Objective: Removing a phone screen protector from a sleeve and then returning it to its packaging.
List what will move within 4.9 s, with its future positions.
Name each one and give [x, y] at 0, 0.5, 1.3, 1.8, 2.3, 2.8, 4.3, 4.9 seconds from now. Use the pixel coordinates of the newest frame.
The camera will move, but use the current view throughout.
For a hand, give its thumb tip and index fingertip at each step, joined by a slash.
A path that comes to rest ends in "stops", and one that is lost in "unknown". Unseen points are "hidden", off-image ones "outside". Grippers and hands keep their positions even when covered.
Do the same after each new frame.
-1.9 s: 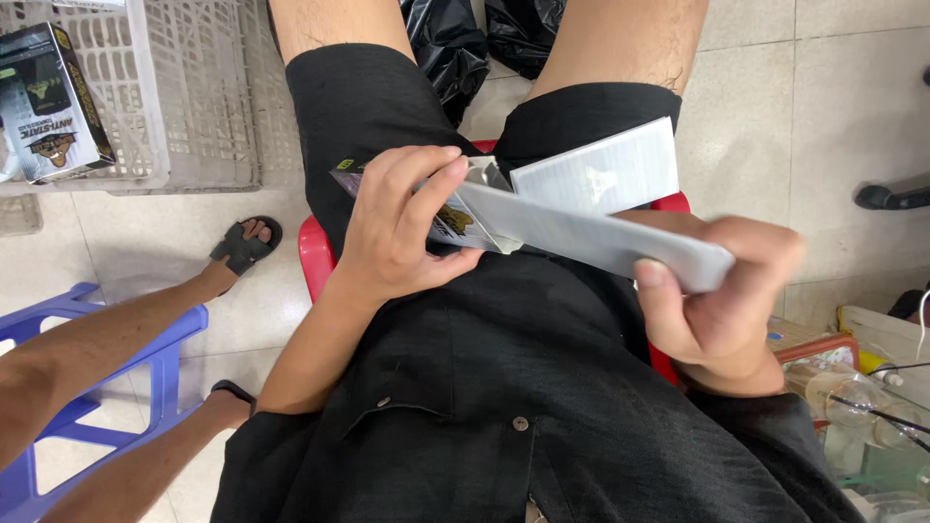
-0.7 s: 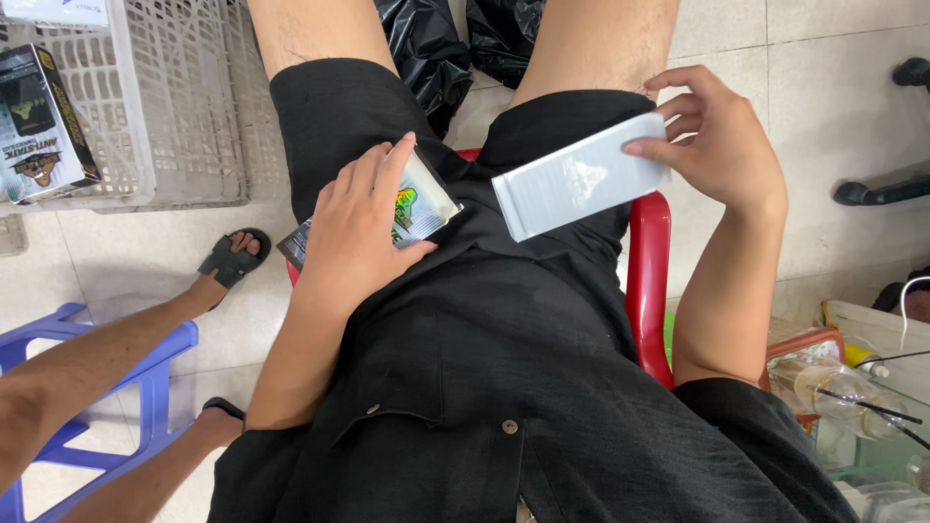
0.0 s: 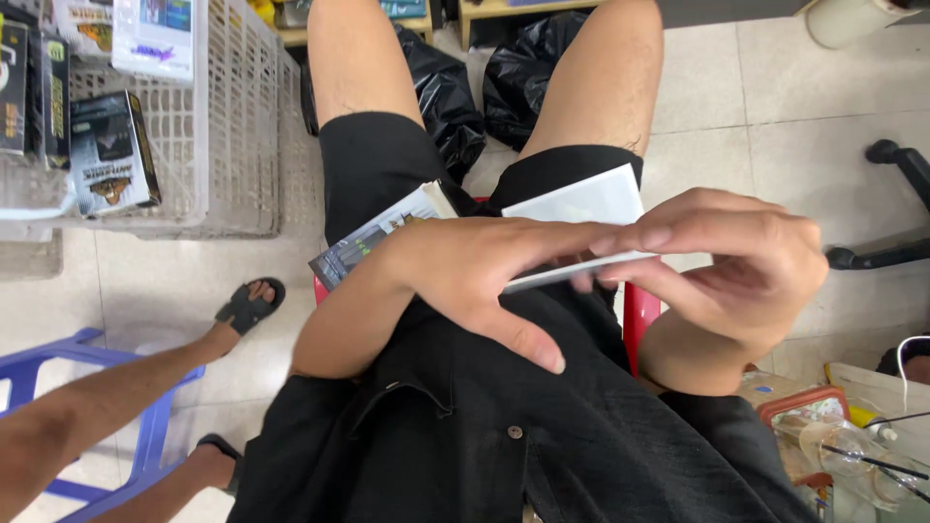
white protector sleeve: [574, 269] [537, 226] [555, 247] [544, 254] [552, 252] [545, 225] [437, 123] [533, 171]
black glass screen protector: hidden hidden hidden hidden [606, 244] [634, 295] [502, 191] [589, 231]
left hand: [548, 369]/[647, 241] [548, 263]/[590, 197] [555, 296]/[597, 208] [556, 299]/[592, 219] [545, 296]/[589, 225] [526, 275]/[595, 221] [427, 162]/[546, 137] [523, 186]/[633, 227]
right hand: [616, 275]/[650, 231] [587, 257]/[625, 237] [588, 226]/[615, 216] [598, 223]/[610, 213] [625, 251]/[623, 229] [694, 236]/[670, 224] [499, 379]/[463, 328] [542, 384]/[527, 325]

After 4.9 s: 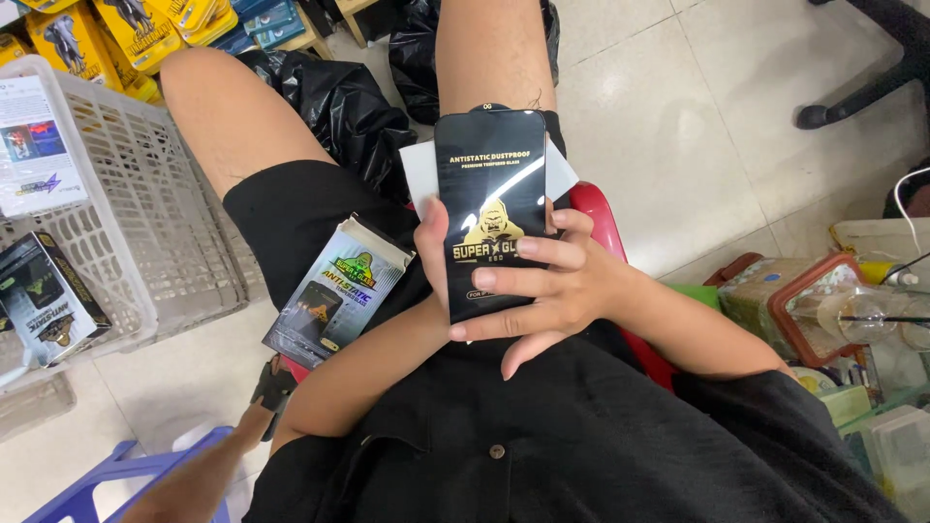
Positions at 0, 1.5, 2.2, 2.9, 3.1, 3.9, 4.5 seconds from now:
anti-static screen protector box: [339, 295] [339, 295] [339, 295] [339, 295] [339, 295] [339, 295] [375, 283]
white protector sleeve: [420, 177] [399, 173] [451, 254] [465, 228] [458, 218] [452, 226] [482, 185]
black glass screen protector: [494, 215] [459, 228] [533, 230] [647, 169] [640, 159] [487, 182] hidden
left hand: [417, 194]/[539, 193] [403, 187]/[495, 195] [455, 270]/[505, 218] [455, 233]/[447, 218] [451, 221]/[450, 212] [448, 221]/[441, 205] [426, 250]/[397, 209]
right hand: [502, 375]/[461, 329] [601, 252]/[586, 113] [558, 223]/[575, 180] [774, 162]/[883, 95] [719, 155]/[808, 108] [527, 196]/[536, 168] [513, 192]/[518, 172]

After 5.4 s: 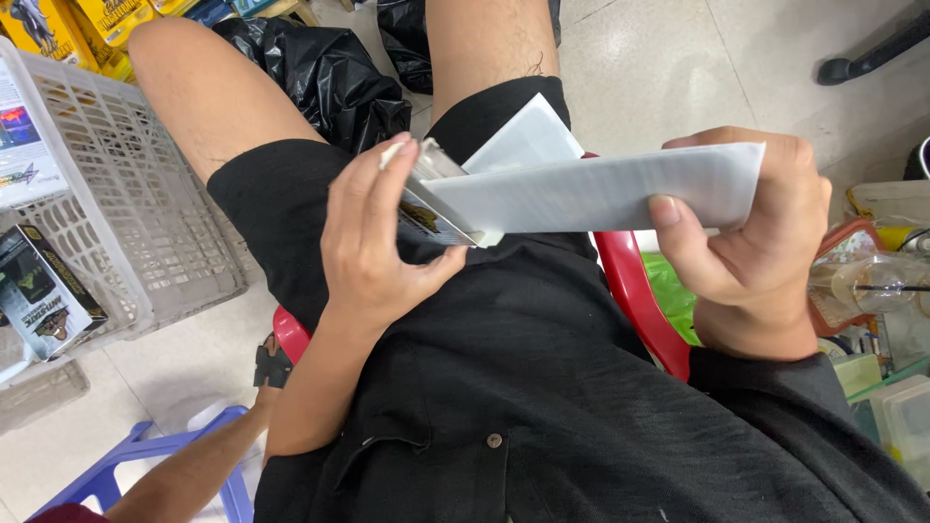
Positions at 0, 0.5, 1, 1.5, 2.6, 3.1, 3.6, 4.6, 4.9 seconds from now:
anti-static screen protector box: [429, 215] [473, 221] [389, 237] [369, 241] [325, 274] stops
white protector sleeve: [526, 142] [526, 142] [508, 169] [533, 140] [464, 260] [483, 255] [449, 185] [377, 111] [373, 115]
black glass screen protector: hidden hidden hidden hidden hidden [554, 228] [505, 246] [469, 165] [473, 162]
left hand: [455, 228]/[405, 145] [494, 253]/[479, 152] [420, 268]/[377, 153] [429, 249]/[367, 156] [485, 319]/[511, 203] [471, 320]/[514, 225] [432, 232]/[541, 179] [397, 141]/[501, 116] [394, 147]/[504, 128]
right hand: [650, 189]/[708, 152] [566, 246]/[557, 132] [533, 165]/[547, 82] [589, 84]/[600, 65] [485, 261]/[547, 212] [596, 218]/[618, 175] [554, 170]/[597, 144] [500, 341]/[455, 298] [504, 339]/[459, 301]

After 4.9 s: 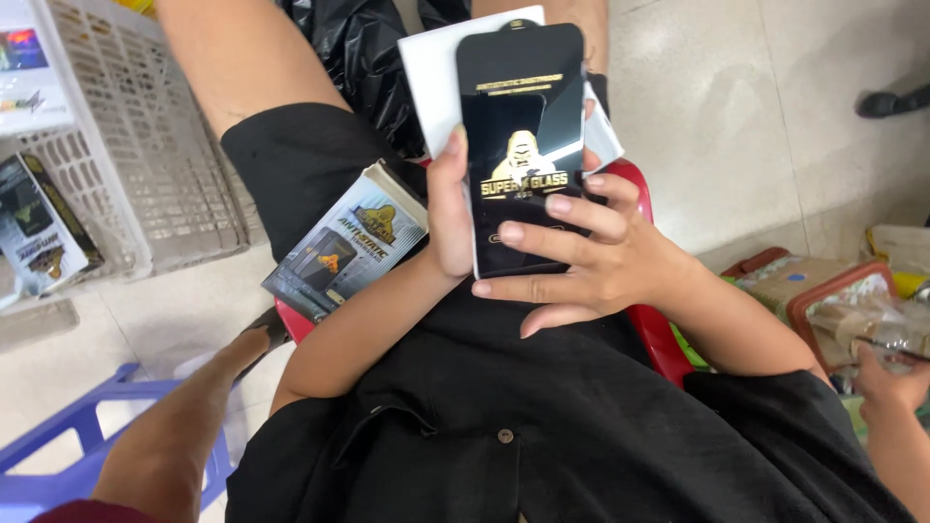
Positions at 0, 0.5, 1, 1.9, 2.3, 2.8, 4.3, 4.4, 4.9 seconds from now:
white protector sleeve: [432, 84] [428, 81] [469, 102] [522, 134] [536, 153] [528, 190] [500, 192] [502, 190] [488, 180]
black glass screen protector: [523, 151] [506, 136] [540, 173] [568, 218] [600, 194] [773, 190] [730, 135] [732, 135] [687, 124]
left hand: [446, 121]/[562, 121] [440, 120]/[499, 120] [470, 141]/[540, 135] [522, 166]/[610, 191] [526, 203]/[570, 155] [499, 178]/[500, 157] [497, 197]/[490, 169] [495, 194]/[489, 165] [481, 183]/[481, 164]
right hand: [520, 336]/[482, 290] [533, 341]/[477, 266] [580, 317]/[496, 222] [633, 252]/[587, 108] [624, 179]/[637, 113] [913, 154]/outside [858, 139]/[883, 86] [844, 137]/[879, 77] [771, 128]/[924, 60]

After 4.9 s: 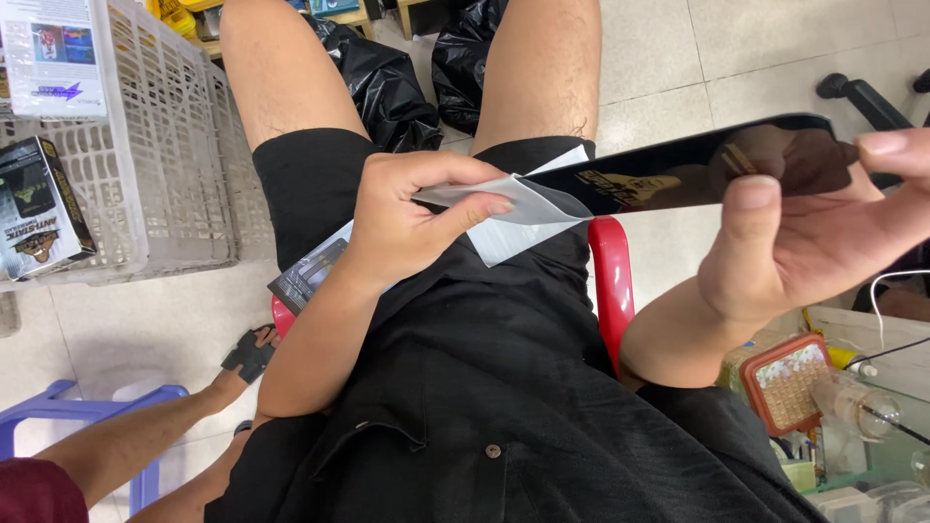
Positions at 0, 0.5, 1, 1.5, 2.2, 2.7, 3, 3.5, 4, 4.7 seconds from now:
anti-static screen protector box: [317, 267] [317, 267] [317, 267] [388, 245] [443, 236] [454, 249] [469, 245] [384, 248] [365, 274] [365, 274]
white protector sleeve: [506, 200] [495, 207] [490, 201] [496, 190] [591, 229] [551, 241] hidden hidden hidden hidden
black glass screen protector: [683, 170] [551, 197] hidden hidden hidden hidden hidden hidden hidden hidden
white protector sleeve: [516, 235] [516, 235] [516, 235] [516, 235] [516, 235] [516, 235] [516, 235] [550, 186] [566, 296] [554, 293]
left hand: [499, 202]/[500, 185] [498, 200]/[494, 181] [487, 221]/[478, 152] [429, 278]/[399, 188] [472, 272]/[454, 212] [488, 279]/[470, 214] [494, 292]/[487, 200] [424, 285]/[392, 177] [560, 363]/[584, 330] [537, 367]/[584, 278]
right hand: [753, 180]/[872, 139] [595, 207]/[613, 177] [523, 202]/[526, 162] [547, 189]/[565, 170] [654, 232]/[693, 221] [606, 247]/[641, 205] [600, 230]/[578, 164] [602, 172]/[607, 156] [612, 258]/[635, 236] [578, 272]/[630, 242]

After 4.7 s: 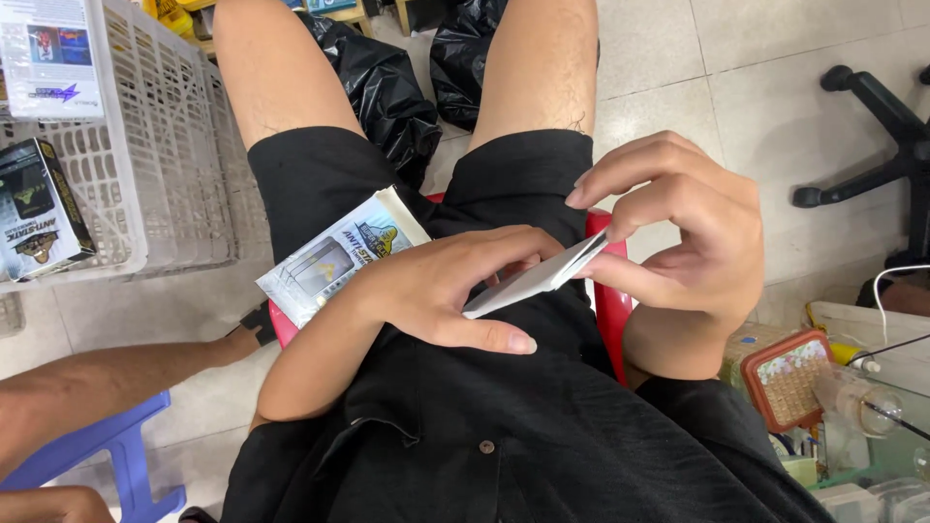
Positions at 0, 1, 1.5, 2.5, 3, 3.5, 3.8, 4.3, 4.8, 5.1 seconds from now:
white protector sleeve: [535, 279] [461, 184] [531, 216] [396, 114] [415, 127] [484, 149] [542, 179] [540, 191] [528, 213] [510, 210]
black glass screen protector: [584, 257] [667, 266] [549, 257] [464, 163] [483, 165] [539, 219] [549, 248] [573, 226] [579, 227] [735, 222]
left hand: [526, 357]/[571, 269] [454, 171]/[490, 106] [507, 284]/[581, 216] [393, 147]/[500, 164] [414, 162]/[508, 165] [485, 225]/[555, 215] [508, 246]/[563, 228] [511, 256]/[568, 225] [490, 216]/[495, 202] [483, 204]/[480, 188]
right hand: [562, 260]/[611, 230] [886, 218]/[840, 173] [604, 173]/[587, 171] [454, 352]/[416, 292] [481, 358]/[437, 290] [561, 347]/[501, 273] [617, 307]/[550, 239] [565, 231]/[582, 165] [601, 232]/[601, 193] [901, 234]/[863, 218]

